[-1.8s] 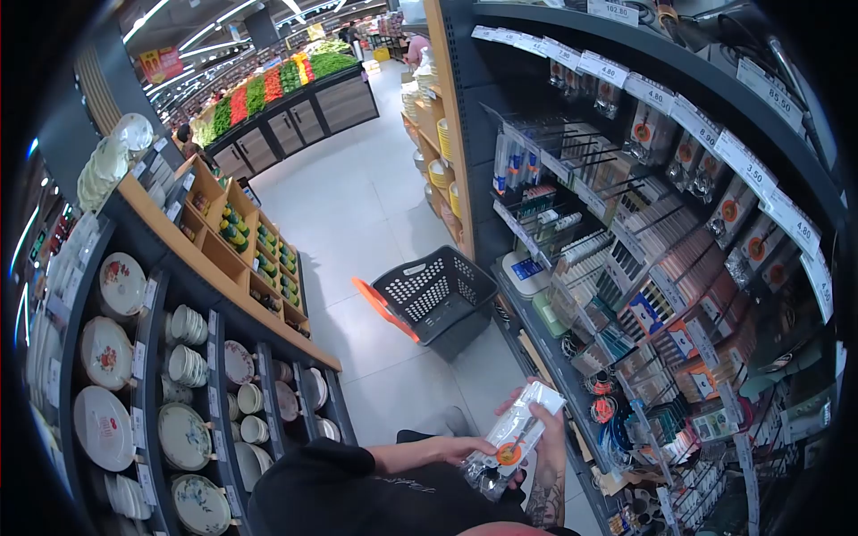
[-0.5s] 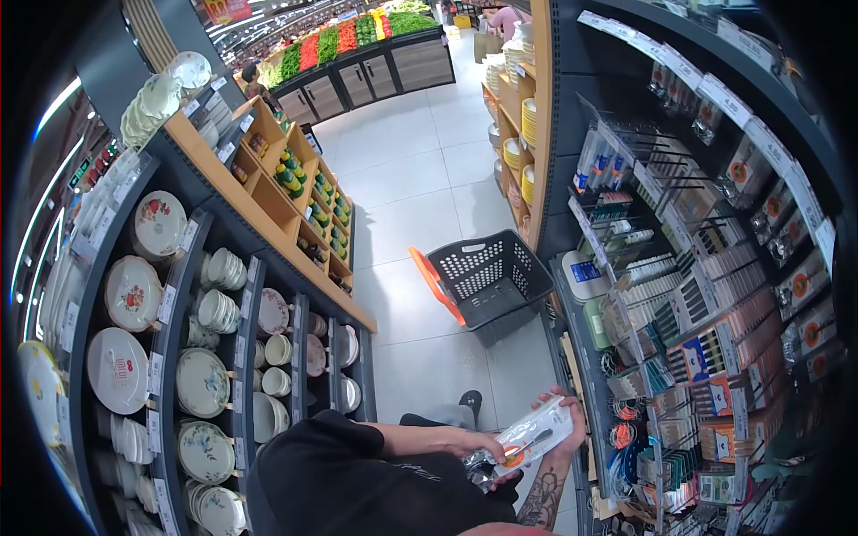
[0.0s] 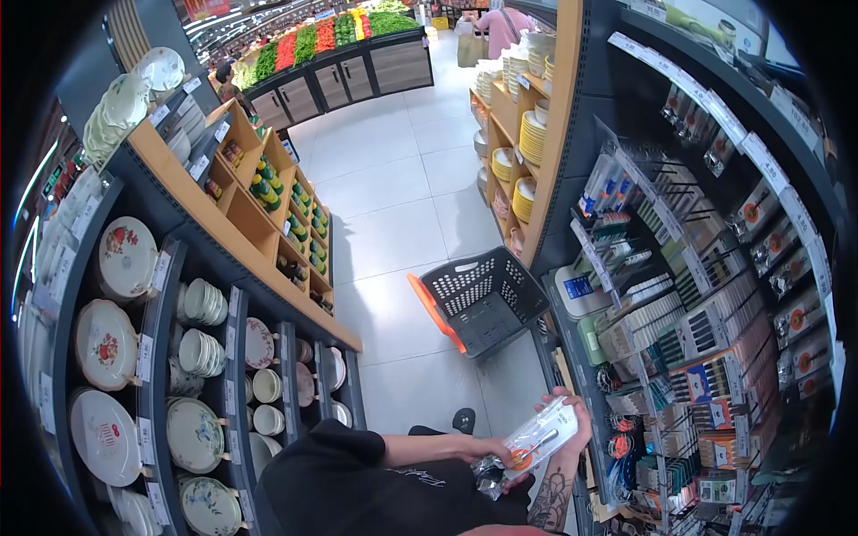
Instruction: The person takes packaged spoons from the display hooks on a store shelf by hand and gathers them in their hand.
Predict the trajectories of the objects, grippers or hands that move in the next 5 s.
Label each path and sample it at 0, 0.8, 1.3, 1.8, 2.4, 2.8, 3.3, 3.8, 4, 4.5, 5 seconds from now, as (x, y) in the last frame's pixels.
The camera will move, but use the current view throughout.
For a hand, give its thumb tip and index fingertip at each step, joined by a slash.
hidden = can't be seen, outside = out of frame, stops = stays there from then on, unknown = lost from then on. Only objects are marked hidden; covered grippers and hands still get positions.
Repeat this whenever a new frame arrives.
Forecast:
bunch of packaged spoons: (527, 445) (532, 439) (532, 416) (562, 368) (622, 350) (612, 320) (598, 292) (595, 281) (593, 286) (596, 298) (600, 300)
packaged spoon with white and orange card: hidden hidden hidden hidden (682, 335) (678, 302) (661, 281) (701, 272) (744, 261) (764, 253) (766, 251)
left hand: (512, 466)/(530, 472) (521, 448)/(540, 456) (522, 433)/(539, 425) (561, 392)/(562, 373) (627, 386)/(631, 365) (617, 356)/(623, 340) (598, 325)/(609, 314) (598, 306)/(604, 308) (595, 310)/(604, 307) (598, 322)/(603, 323) (602, 320)/(606, 322)
right hand: (583, 405)/(565, 405) (578, 404)/(567, 399) (562, 381)/(570, 353) (580, 385)/(578, 381) (684, 342)/(680, 341) (682, 309)/(680, 309) (661, 289)/(662, 285) (698, 275)/(700, 272) (741, 262)/(742, 260) (769, 249)/(769, 247) (775, 245)/(773, 242)

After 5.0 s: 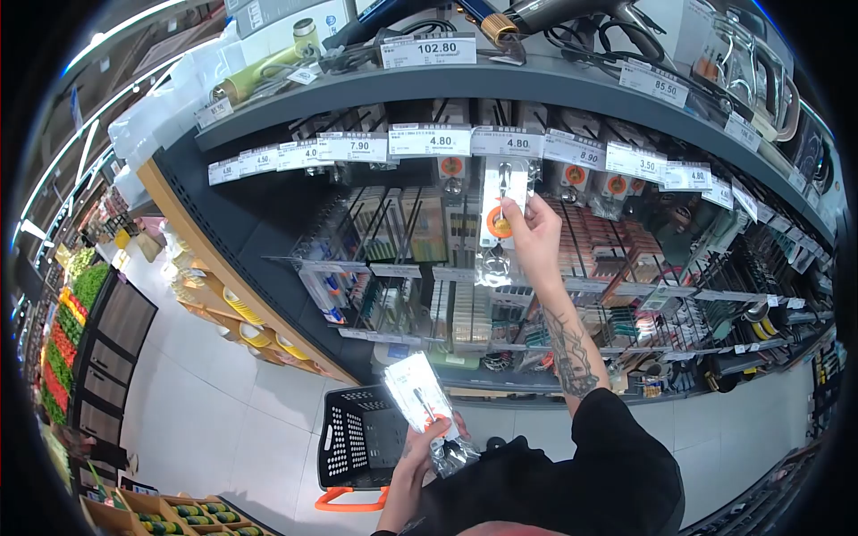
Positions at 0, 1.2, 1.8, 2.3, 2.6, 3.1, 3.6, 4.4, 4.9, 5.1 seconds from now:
bunch of packaged spoons: (428, 410) (444, 175) (448, 158) (449, 210) (461, 337) (454, 381) (428, 396) (447, 367) (410, 365) (394, 356)
packaged spoon with white and orange card: (503, 214) (526, 226) (517, 213) (509, 208) (501, 170) (491, 170) stops
left hand: (448, 421)/(451, 410) (487, 205)/(489, 146) (490, 189)/(489, 132) (485, 246)/(491, 192) (478, 357)/(495, 323) (451, 385)/(478, 368) (427, 401)/(452, 383) (476, 378)/(465, 360) (446, 371)/(431, 360) (435, 363)/(416, 351)
right hand: (506, 200)/(501, 195) (523, 223)/(520, 221) (515, 207)/(511, 206) (510, 179)/(512, 183) (502, 150)/(510, 145) (500, 151)/(505, 139) (499, 159)/(498, 164) (474, 363)/(473, 353) (481, 360)/(479, 359) (475, 368)/(472, 366)

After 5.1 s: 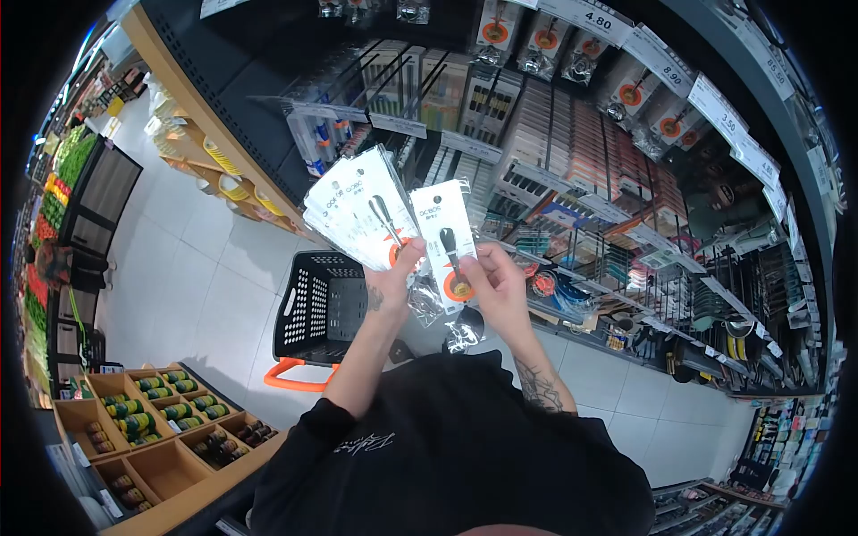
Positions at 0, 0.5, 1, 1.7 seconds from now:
bunch of packaged spoons: (373, 222) (376, 220) (396, 247) (399, 197)
packaged spoon with white and orange card: (450, 260) (457, 262) (474, 266) (523, 196)
left hand: (420, 242)/(401, 223) (431, 239)/(411, 217) (445, 245)/(437, 230) (457, 215)/(450, 210)
right hand: (466, 260)/(463, 256) (466, 261)/(459, 256) (471, 257)/(472, 249) (522, 185)/(522, 176)

